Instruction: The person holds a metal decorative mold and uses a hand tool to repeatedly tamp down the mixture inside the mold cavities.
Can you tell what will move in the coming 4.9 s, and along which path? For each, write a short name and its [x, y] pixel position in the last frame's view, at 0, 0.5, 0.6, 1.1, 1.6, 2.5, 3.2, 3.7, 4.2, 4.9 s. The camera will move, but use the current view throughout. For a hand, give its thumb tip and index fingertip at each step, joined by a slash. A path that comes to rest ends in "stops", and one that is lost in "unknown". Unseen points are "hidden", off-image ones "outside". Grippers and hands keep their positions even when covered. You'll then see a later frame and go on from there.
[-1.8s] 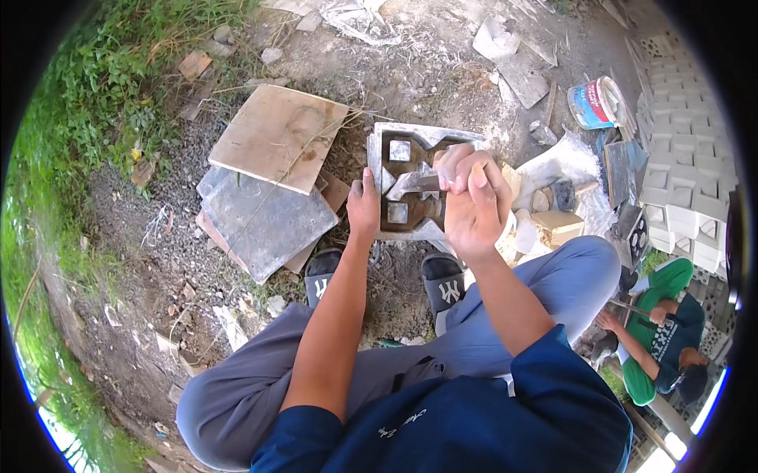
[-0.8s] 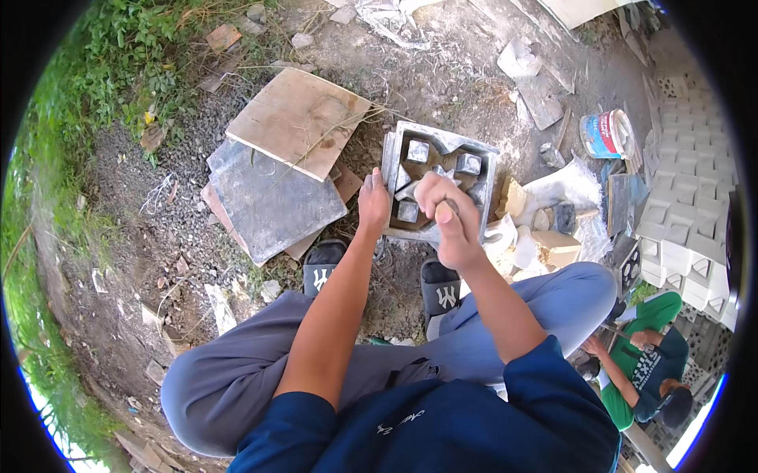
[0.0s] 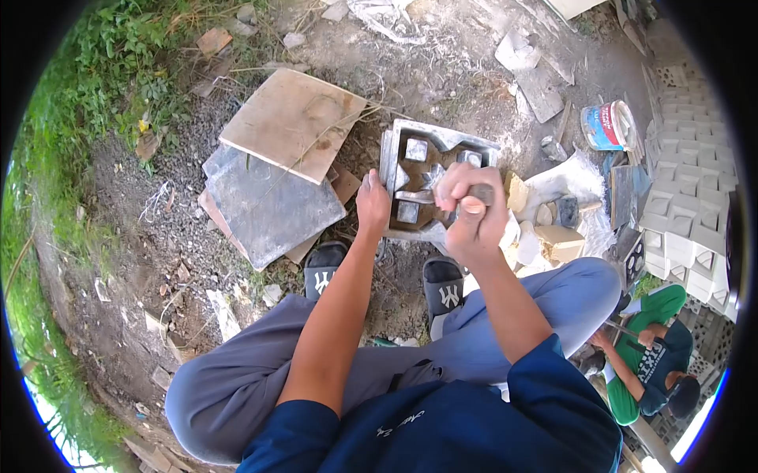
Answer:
metal tamping tool with a round handle: [438, 200] [425, 190] [430, 196] [424, 194] [428, 202] [437, 205] [447, 210] [449, 215] [441, 193] [438, 199]
left hand: [371, 170]/[378, 179] [370, 169]/[379, 178] [369, 171]/[378, 181] [372, 173]/[380, 180] [458, 185]/[445, 202] [453, 168]/[439, 208] [454, 167]/[442, 207] [466, 177]/[446, 215] [455, 160]/[443, 194] [447, 159]/[436, 198]
right hand: [467, 207]/[457, 191] [412, 198]/[419, 189] [427, 199]/[430, 191] [414, 199]/[422, 193] [497, 187]/[467, 170] [487, 179]/[485, 191] [492, 178]/[485, 193] unknown

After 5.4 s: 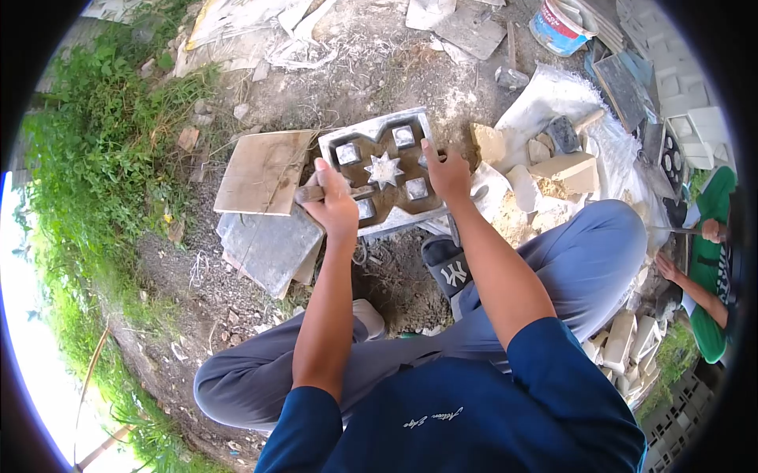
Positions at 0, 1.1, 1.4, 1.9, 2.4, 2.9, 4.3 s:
metal tamping tool with a round handle: [329, 193] [332, 193] [327, 197] [327, 188] [336, 182] [323, 180] [317, 175]
left hand: [319, 161]/[333, 193] [321, 162]/[334, 193] [313, 162]/[330, 193] [324, 154]/[336, 188] [342, 153]/[351, 182] [327, 151]/[340, 186] [317, 145]/[330, 173]

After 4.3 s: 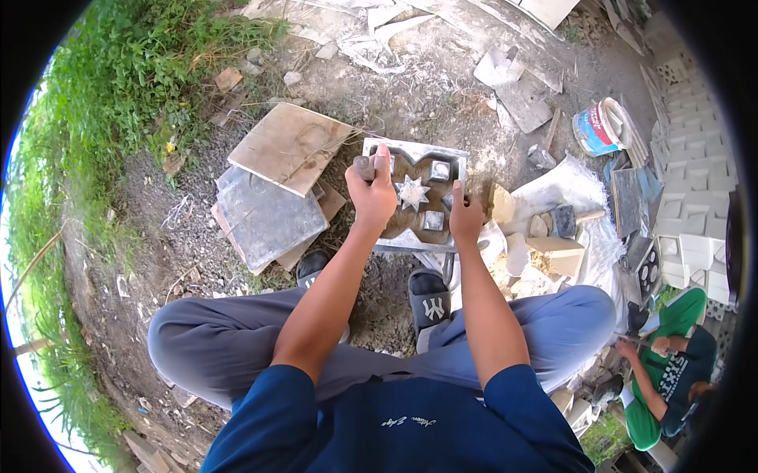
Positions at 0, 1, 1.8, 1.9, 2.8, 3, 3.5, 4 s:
metal tamping tool with a round handle: [370, 171] [381, 175] [380, 178] [385, 181] [386, 170] [389, 177] [382, 172] [383, 174]
left hand: [383, 145]/[381, 175] [388, 148]/[393, 182] [395, 152]/[390, 189] [401, 158]/[393, 188] [396, 145]/[392, 177] [402, 152]/[397, 184] [392, 143]/[389, 180] [398, 148]/[390, 180]

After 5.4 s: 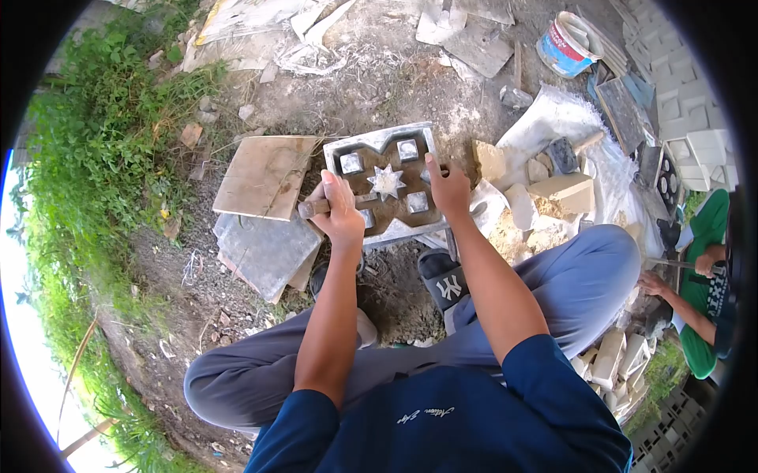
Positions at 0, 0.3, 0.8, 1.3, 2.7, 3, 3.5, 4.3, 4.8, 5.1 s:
metal tamping tool with a round handle: [332, 205] [330, 205] [331, 198] [337, 192] [307, 193] [298, 195] [361, 198] [406, 199] [396, 206] [397, 198]
left hand: [329, 167]/[341, 199] [323, 172]/[334, 205] [322, 168]/[336, 200] [335, 161]/[342, 194] [293, 157]/[309, 194] [292, 155]/[306, 192] [380, 170]/[368, 209] [336, 177]/[322, 164] [332, 174]/[329, 175] [331, 174]/[330, 176]
right hand: [428, 157]/[437, 173] [428, 158]/[438, 174] [428, 158]/[439, 173] [427, 157]/[439, 172] [426, 158]/[439, 174] [430, 159]/[442, 156] [370, 223]/[358, 206] [378, 189]/[374, 195] [373, 185]/[379, 207] [381, 183]/[386, 206]

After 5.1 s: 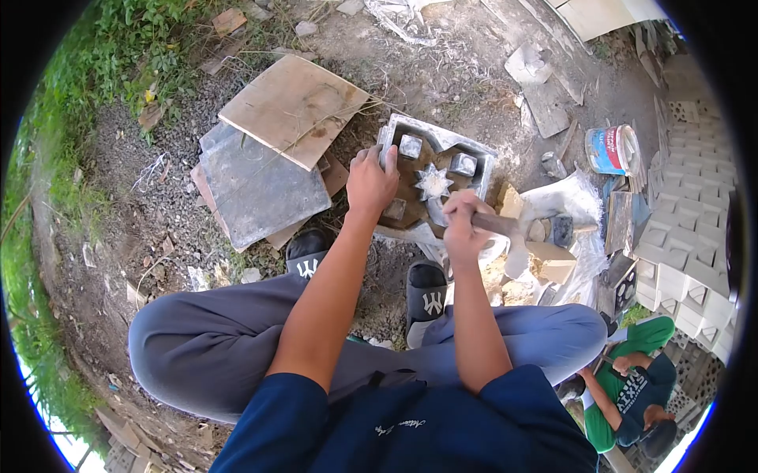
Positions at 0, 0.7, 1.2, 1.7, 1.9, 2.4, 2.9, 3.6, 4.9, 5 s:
metal tamping tool with a round handle: [474, 219] [472, 205] [457, 209] [450, 211] [452, 218] [446, 221] [449, 228] [452, 233] [437, 247] [438, 252]
left hand: [392, 148]/[380, 147] [393, 151]/[377, 161] stops
right hand: [471, 198]/[451, 217] [455, 180]/[449, 211] [439, 183]/[438, 213] [427, 193]/[427, 213] [428, 200]/[426, 216] [419, 215]/[435, 228] [486, 202]/[470, 233] [453, 219]/[464, 246] [438, 254]/[451, 262] [437, 259]/[452, 269]

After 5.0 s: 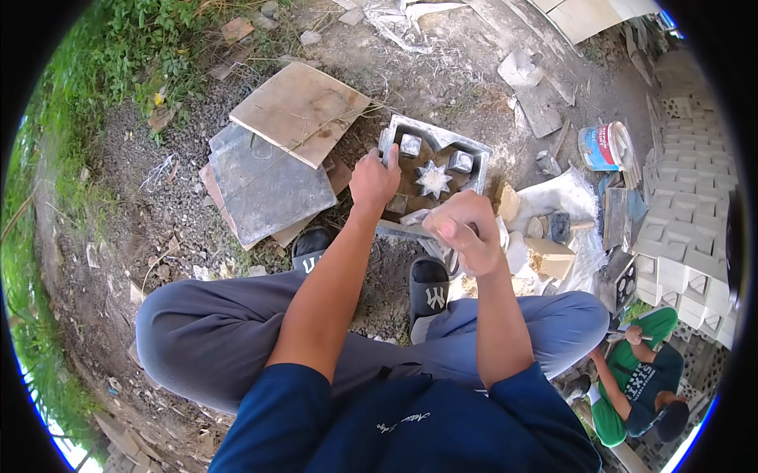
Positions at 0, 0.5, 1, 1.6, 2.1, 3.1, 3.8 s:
metal tamping tool with a round handle: [441, 222] [452, 226] [453, 222] [446, 222] [450, 199] [449, 195] [462, 200]
right hand: [440, 225]/[454, 242] [451, 231]/[463, 246] [455, 216]/[456, 238] [489, 214]/[456, 237] [452, 178]/[450, 189] [439, 171]/[436, 192] [452, 177]/[452, 194]

